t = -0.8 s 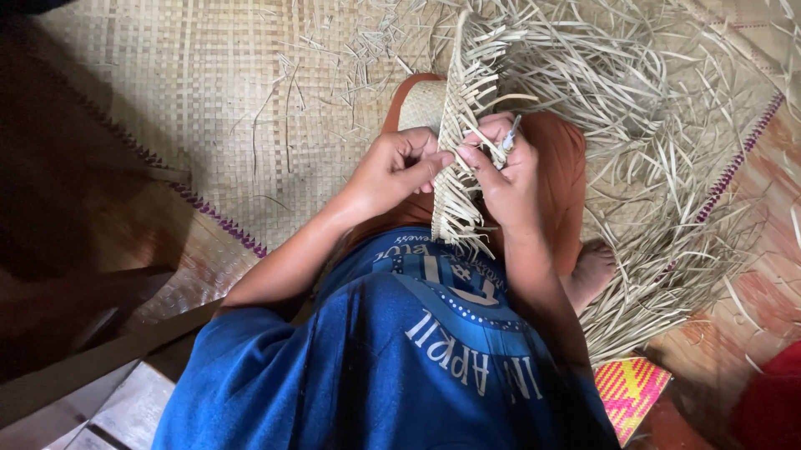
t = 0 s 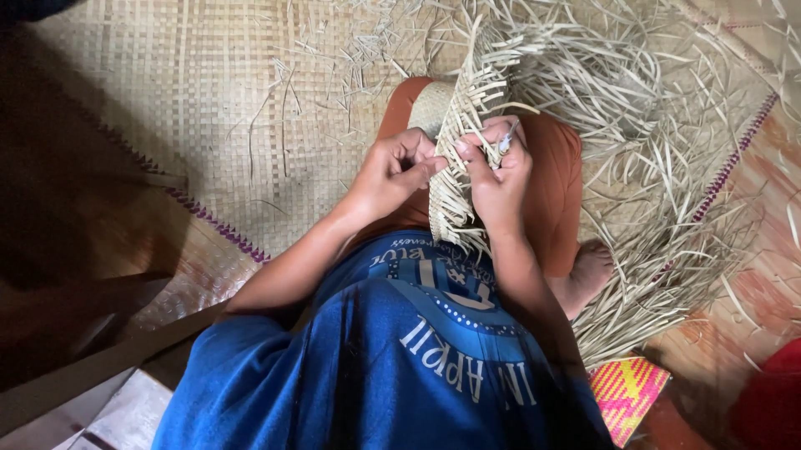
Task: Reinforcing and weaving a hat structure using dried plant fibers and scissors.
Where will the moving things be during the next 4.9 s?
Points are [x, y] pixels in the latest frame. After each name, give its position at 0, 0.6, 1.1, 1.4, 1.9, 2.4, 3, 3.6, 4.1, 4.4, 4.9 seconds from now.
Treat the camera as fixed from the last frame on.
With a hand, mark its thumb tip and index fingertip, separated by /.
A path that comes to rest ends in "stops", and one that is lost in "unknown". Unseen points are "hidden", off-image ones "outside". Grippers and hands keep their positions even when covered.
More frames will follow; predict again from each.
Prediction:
woven straw hat with frayed edge: [457, 140] [464, 133] [476, 138] [477, 142] [479, 139] [471, 129] [463, 121] [456, 122] [465, 127] [496, 149] [496, 153]
small scissors with wrapped handle: [501, 146] [517, 145] [535, 138] [574, 168] [517, 186] [479, 198] [459, 193] [471, 178] [480, 187] [545, 211] [517, 225]
left hand: [442, 165]/[435, 166] [455, 171]/[447, 159] [469, 164]/[466, 152] [470, 163]/[466, 144] [463, 164]/[469, 134] [459, 163]/[465, 137] [444, 162]/[449, 140] [444, 154]/[449, 140] [452, 154]/[458, 140] [489, 146]/[504, 135] [482, 149]/[493, 136]
right hand: [460, 143]/[467, 147] [478, 134]/[485, 139] [491, 125]/[503, 135] [513, 140]/[535, 139] [466, 175]/[470, 175] [462, 150]/[456, 147] [448, 150]/[443, 147] [447, 145]/[442, 136] [454, 149]/[453, 142] [494, 169]/[510, 162] [498, 166]/[492, 165]

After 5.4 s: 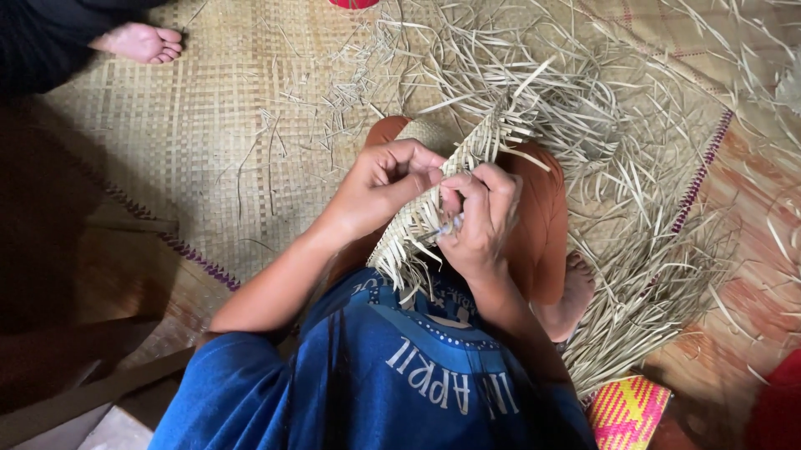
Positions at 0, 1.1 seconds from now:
woven straw hat with frayed edge: [451, 170] [434, 166]
left hand: [440, 182]/[445, 170] [428, 180]/[434, 156]

